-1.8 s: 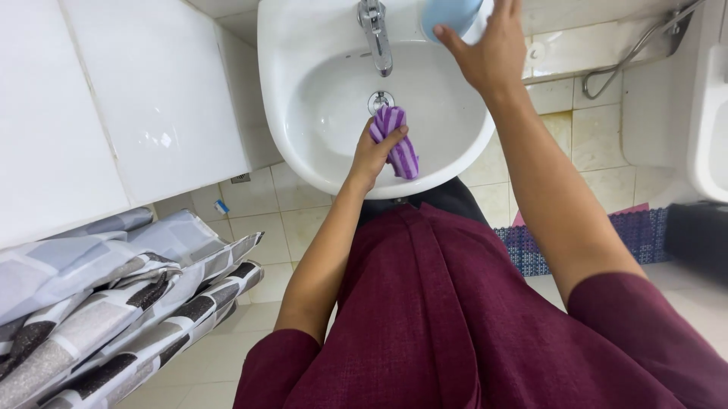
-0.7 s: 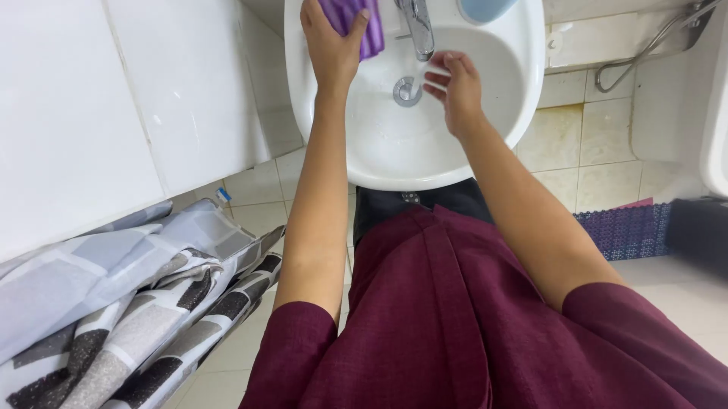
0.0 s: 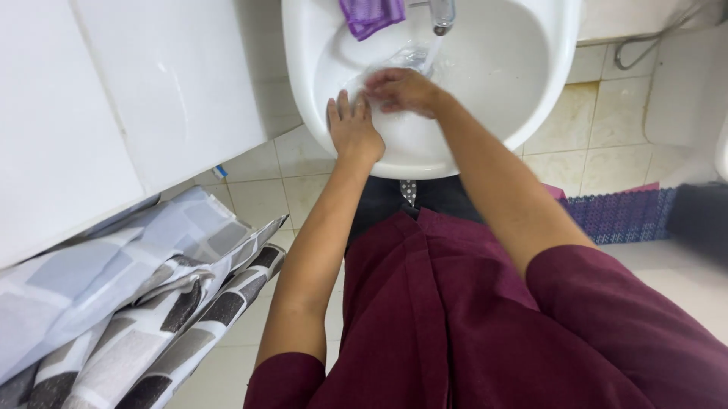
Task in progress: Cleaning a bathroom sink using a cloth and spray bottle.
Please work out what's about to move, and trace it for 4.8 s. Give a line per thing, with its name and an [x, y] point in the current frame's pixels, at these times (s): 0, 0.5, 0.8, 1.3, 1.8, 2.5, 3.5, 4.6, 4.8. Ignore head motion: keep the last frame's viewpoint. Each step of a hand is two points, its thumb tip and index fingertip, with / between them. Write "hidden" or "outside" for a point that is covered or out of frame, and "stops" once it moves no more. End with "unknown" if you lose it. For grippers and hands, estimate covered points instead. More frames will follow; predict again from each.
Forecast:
left hand: [375, 135]/[364, 99] [469, 89]/[456, 38] [439, 76]/[446, 42] [420, 68]/[421, 64] [393, 72]/[392, 83] [363, 112]/[350, 104] [402, 125]/[408, 96] [397, 93]/[407, 73] [393, 95]/[405, 74]
right hand: [385, 73]/[379, 83] [484, 120]/[514, 85] [448, 112]/[458, 67] [460, 54]/[478, 0] [422, 66]/[420, 58] [419, 98]/[421, 102] [425, 50]/[425, 44] unknown

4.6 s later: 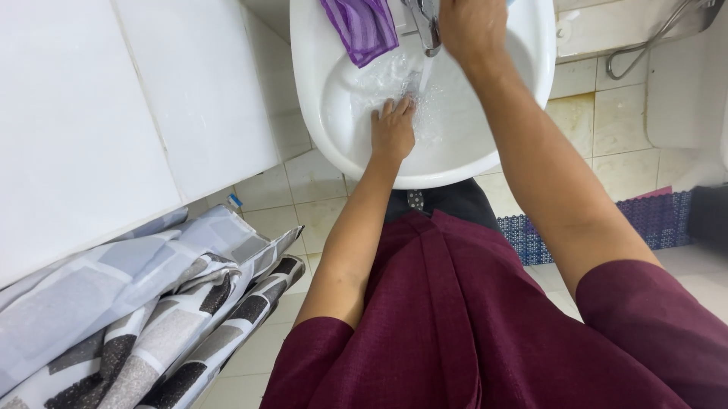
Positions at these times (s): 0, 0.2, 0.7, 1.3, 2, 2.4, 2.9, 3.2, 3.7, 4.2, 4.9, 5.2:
purple striped cloth: [362, 27] [362, 27] [362, 27] [362, 27] [363, 39] [363, 73] [442, 157] [385, 160] [433, 178] [536, 109] stops
left hand: [404, 124]/[411, 105] [400, 126]/[410, 106] [381, 145]/[381, 142] [390, 144]/[383, 136] [364, 46]/[370, 54] [352, 94]/[346, 83] [416, 149]/[429, 147] [359, 157]/[373, 143] [410, 164]/[418, 155] [400, 155]/[375, 131] [423, 105]/[433, 77] [415, 104]/[432, 90]

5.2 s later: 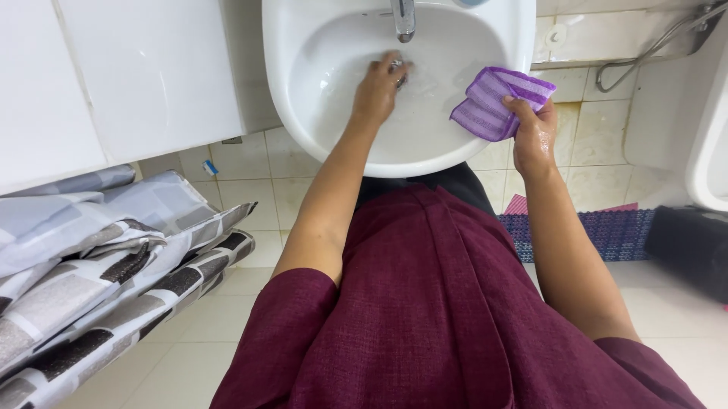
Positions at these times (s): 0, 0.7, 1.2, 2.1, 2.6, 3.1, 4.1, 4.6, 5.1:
purple striped cloth: [500, 102] [500, 99] [501, 100] [491, 96] [490, 97] [452, 103] [465, 122] [428, 122] [408, 146]
left hand: [390, 86]/[408, 73] [333, 112]/[332, 107] [335, 115]/[333, 110] [334, 114]/[333, 115] [334, 115]/[333, 116] [372, 116]/[356, 93] [416, 110]/[422, 100] [379, 99]/[403, 111] [373, 125]/[390, 125]
right hand: [510, 100]/[516, 88] [514, 93]/[514, 82] [513, 94]/[514, 83] [500, 89]/[511, 74] [499, 91]/[501, 80] [467, 108]/[462, 90] [512, 94]/[489, 87] [451, 118]/[437, 109] [438, 119]/[423, 118]

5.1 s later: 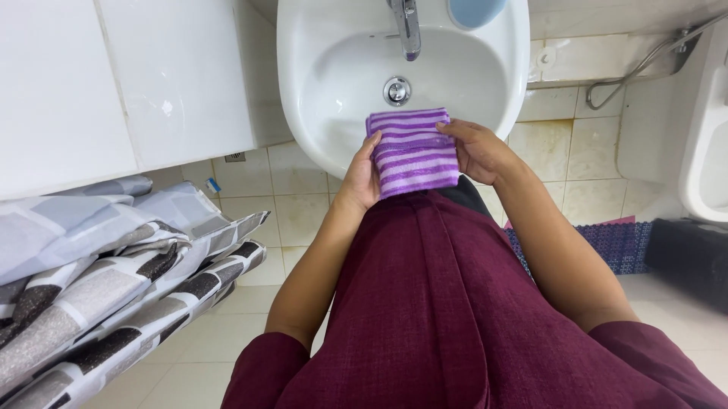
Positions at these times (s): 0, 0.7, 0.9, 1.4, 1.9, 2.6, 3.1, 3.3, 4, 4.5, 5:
purple striped cloth: [413, 151] [425, 140] [429, 139] [457, 88] [414, 65] [383, 64] [348, 41] [366, 35] [365, 111] [383, 96] [391, 91]
left hand: [379, 131]/[396, 132] [363, 133]/[387, 131] [385, 138]/[391, 125] [327, 91]/[310, 64] [301, 99]/[275, 77] [300, 98]/[275, 75] [287, 98]/[280, 77] [289, 97]/[280, 77] [297, 95]/[282, 76] stops
right hand: [441, 124]/[427, 124] [465, 116]/[439, 118] [479, 113]/[443, 113] [441, 116]/[446, 81] [389, 98]/[407, 64] [337, 76]/[370, 60] [344, 39]/[356, 30] [372, 31]/[386, 31] [361, 126]/[364, 104] [392, 123]/[386, 94] [370, 108]/[364, 93]

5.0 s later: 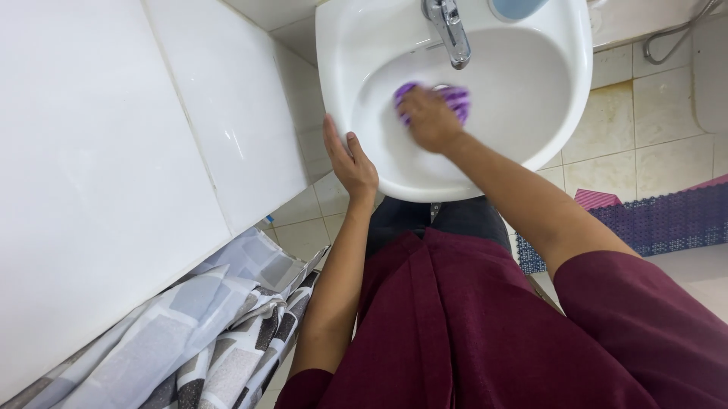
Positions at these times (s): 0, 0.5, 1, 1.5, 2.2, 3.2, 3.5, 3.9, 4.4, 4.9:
purple striped cloth: [432, 102] [461, 77] [529, 75] [316, 126] [353, 112] [552, 75] [556, 85] outside outside outside
light blue spray bottle: [518, 9] [518, 9] [518, 9] [518, 9] [518, 9] [518, 9] outside [488, 99] [447, 162] [446, 153]
left hand: [350, 134]/[328, 117] [347, 134]/[326, 118] [346, 138]/[325, 121] [317, 144]/[331, 123] [320, 137]/[315, 121] [405, 119]/[360, 95] outside [539, 99]/[509, 62] [487, 158]/[450, 140] [481, 150]/[447, 131]
right hand: [414, 124]/[405, 110] [432, 123]/[446, 83] [512, 125]/[508, 95] [323, 154]/[315, 120] [356, 133]/[365, 95] [540, 103]/[553, 73] [539, 108]/[558, 81] outside outside outside

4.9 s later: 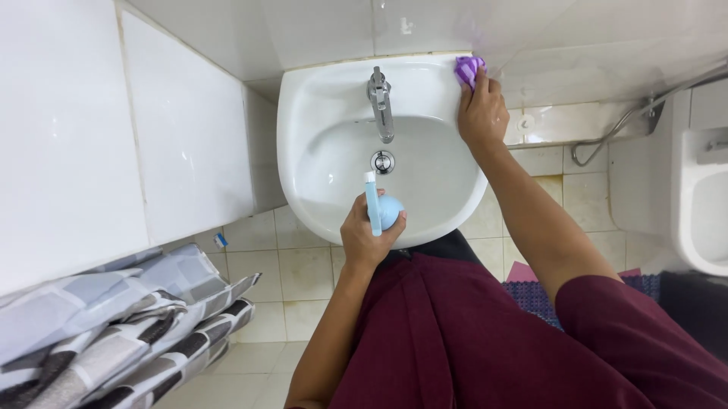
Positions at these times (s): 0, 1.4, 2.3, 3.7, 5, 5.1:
purple striped cloth: [469, 70] [346, 246] [267, 108] [453, 110] [333, 78] [334, 80]
light blue spray bottle: [383, 210] [281, 223] [261, 258] [301, 250] [300, 261] [289, 266]
left hand: [405, 212]/[378, 191] [300, 224]/[271, 205] [263, 259]/[236, 244] [306, 250]/[283, 235] [305, 263]/[283, 250] [293, 268]/[272, 255]
right hand: [465, 95]/[481, 73] [338, 260]/[331, 244] [274, 123]/[264, 94] [463, 108]/[456, 94] [321, 115]/[326, 89] [314, 108]/[327, 85]

